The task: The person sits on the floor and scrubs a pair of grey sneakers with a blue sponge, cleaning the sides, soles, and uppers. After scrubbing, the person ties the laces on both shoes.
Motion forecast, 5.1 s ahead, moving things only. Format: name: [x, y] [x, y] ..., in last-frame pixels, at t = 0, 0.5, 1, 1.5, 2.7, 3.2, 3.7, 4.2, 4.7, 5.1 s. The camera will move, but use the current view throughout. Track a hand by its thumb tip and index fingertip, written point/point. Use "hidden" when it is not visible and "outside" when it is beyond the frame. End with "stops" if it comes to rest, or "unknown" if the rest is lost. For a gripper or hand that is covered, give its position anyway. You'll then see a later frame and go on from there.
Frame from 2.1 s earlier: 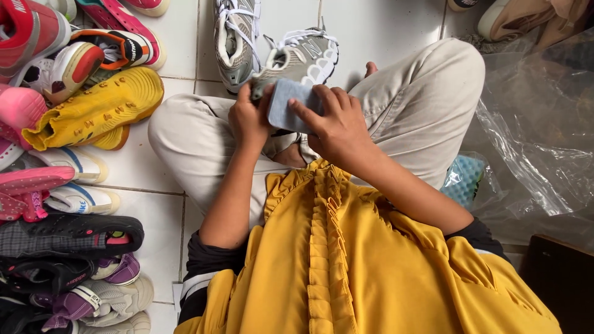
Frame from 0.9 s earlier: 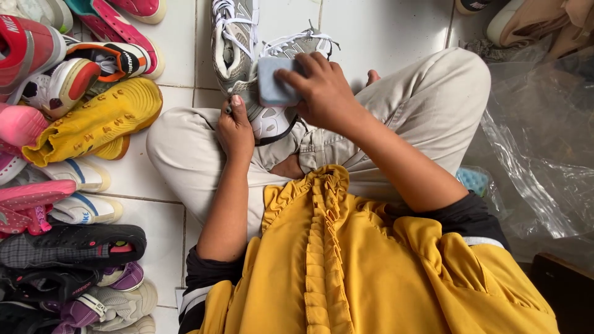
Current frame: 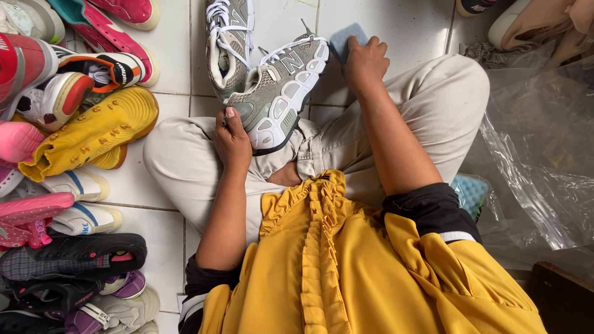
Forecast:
blue and pink sponge: [348, 43] [326, 45] [346, 35] [367, 3] outside outside [275, 30] [316, 91] [301, 105] [287, 52]
grey sneaker with white laces: [277, 93] [282, 99] [309, 95] [295, 29] [295, 51] [298, 47] [304, 48] [300, 57] stops
grey sneaker with white laces: [229, 42] [229, 42] [229, 42] [229, 42] [229, 42] [229, 42] [229, 42] [233, 40] [255, 53] [252, 58]
left hand: [229, 110]/[237, 115] [250, 114]/[234, 98] [301, 123]/[287, 94] [304, 79]/[286, 58] [296, 79]/[278, 55] [307, 70]/[284, 56] [313, 73]/[295, 59] [249, 66]/[215, 51] [273, 76]/[242, 54] [270, 90]/[246, 60]
right hand: [348, 64]/[352, 39] [335, 67]/[333, 36] [344, 53]/[353, 36] [359, 9]/[387, 2] [286, 11]/[296, 2] outside [281, 47]/[284, 31] [323, 88]/[322, 78] [295, 119]/[316, 76] [284, 71]/[300, 10]

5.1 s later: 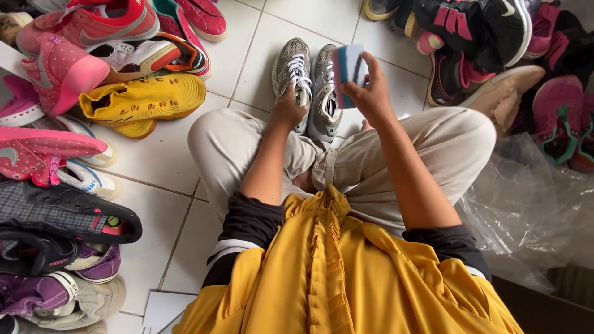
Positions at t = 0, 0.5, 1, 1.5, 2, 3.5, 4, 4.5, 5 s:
blue and pink sponge: [348, 75] [314, 22] [295, 31] [303, 22] [281, 49] [301, 31] [313, 45] [301, 22] [300, 57]
left hand: [304, 107]/[290, 82] [309, 101]/[278, 79] [313, 99]/[282, 74] [317, 103]/[285, 74] [319, 103]/[288, 75] [314, 104]/[284, 78] [313, 101]/[284, 76] [317, 103]/[285, 78] [312, 103]/[285, 77]
right hand: [344, 85]/[363, 54] [316, 29]/[318, 10] [291, 43]/[293, 24] [301, 37]/[302, 18] [279, 63]/[283, 55] [302, 41]/[301, 26] [311, 57]/[315, 41] [297, 28]/[301, 19] [303, 72]/[298, 54]

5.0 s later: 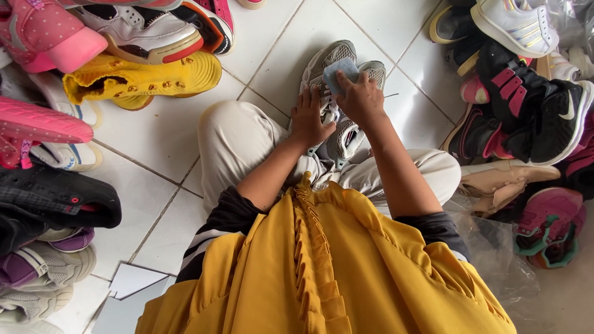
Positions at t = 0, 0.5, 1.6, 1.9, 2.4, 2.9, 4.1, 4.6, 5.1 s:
blue and pink sponge: [341, 77] [343, 87] [323, 127] [333, 151] [363, 135] [351, 163] [333, 115] [320, 140] [336, 169]
left hand: [333, 125]/[316, 87] [310, 108]/[303, 91] [297, 97]/[298, 88] [298, 99]/[298, 88] [301, 100]/[299, 87] [302, 104]/[300, 90] [304, 105]/[305, 90] [303, 98]/[303, 89] [302, 100]/[302, 89]
right hand: [338, 97]/[339, 72] [340, 107]/[344, 81] [323, 148]/[321, 126] [336, 169]/[330, 147] [350, 154]/[366, 130] [354, 181]/[352, 158] [330, 138]/[337, 110] [325, 163]/[322, 137] [345, 182]/[334, 168]

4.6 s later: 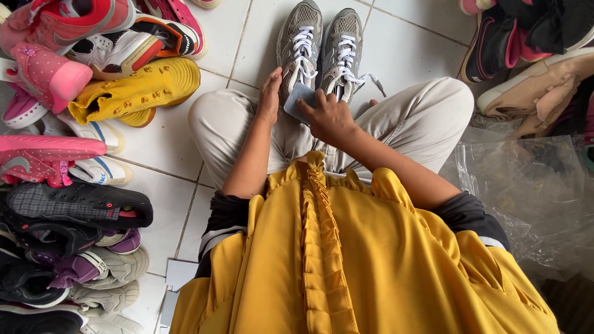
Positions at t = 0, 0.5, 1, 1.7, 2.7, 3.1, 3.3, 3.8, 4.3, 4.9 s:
blue and pink sponge: [300, 103] [318, 125] [336, 94] [299, 62] [347, 73] [340, 101] [341, 103] [338, 107] [337, 105] [352, 80]
left hand: [279, 71]/[280, 64] [278, 73]/[279, 64] [279, 74]/[279, 64] [278, 75]/[282, 67] [308, 101]/[318, 65] [311, 76]/[308, 75] [312, 78]/[305, 75] [299, 74]/[295, 72] [314, 37]/[316, 46] [356, 15]/[349, 19]
right hand: [314, 125]/[300, 99] [333, 136]/[315, 123] [334, 116]/[337, 89] [302, 90]/[298, 56] [346, 99]/[350, 66] [344, 125]/[341, 96] [343, 131]/[341, 99] [341, 133]/[338, 99] [337, 128]/[337, 97] [321, 84]/[309, 65]

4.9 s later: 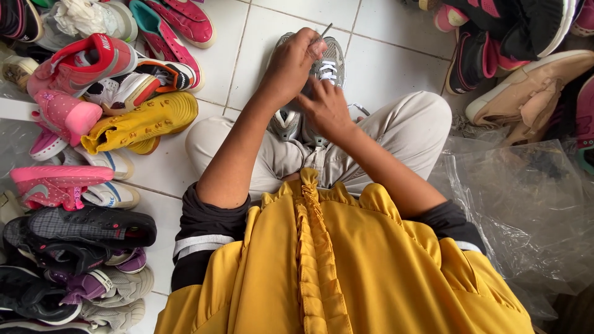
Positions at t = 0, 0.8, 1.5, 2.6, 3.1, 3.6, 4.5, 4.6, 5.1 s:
blue and pink sponge: [337, 99] [353, 59] [373, 71] [327, 100] [325, 99] [325, 68] [283, 33] [279, 40] [272, 73]
left hand: [322, 44]/[319, 47] [272, 29]/[281, 29] [341, 111]/[342, 109] [277, 76]/[275, 82] [286, 77]/[281, 75] [275, 97]/[270, 95] [278, 104]/[278, 107] stops
right hand: [306, 106]/[292, 89] [358, 88]/[369, 52] [370, 78]/[379, 75] [325, 122]/[329, 97] [331, 125]/[333, 97] [327, 93]/[330, 69] [288, 51]/[290, 35] [282, 65]/[284, 44] [292, 98]/[284, 84]

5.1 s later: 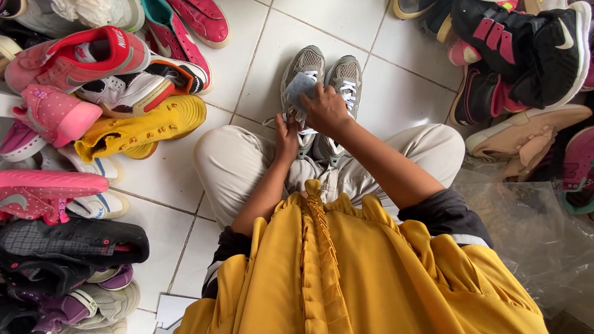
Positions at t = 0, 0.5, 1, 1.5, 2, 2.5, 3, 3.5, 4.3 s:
blue and pink sponge: [301, 90] [305, 79] [283, 84] [344, 87] [362, 108] [387, 92] [388, 95] [399, 100] [399, 100]
left hand: [291, 117]/[294, 117] [288, 117]/[292, 118] [290, 117]/[293, 120] [295, 120]/[296, 123] [294, 120]/[294, 121] [294, 119]/[296, 121] [291, 120]/[293, 120] [331, 111]/[332, 107] [321, 94]/[319, 79]
right hand: [311, 114]/[304, 98] [316, 91]/[310, 77] [295, 99]/[295, 92] [336, 107]/[343, 86] [363, 114]/[362, 102] [400, 92]/[388, 100] [382, 102]/[392, 104] [312, 132]/[315, 114] [362, 126]/[356, 120]

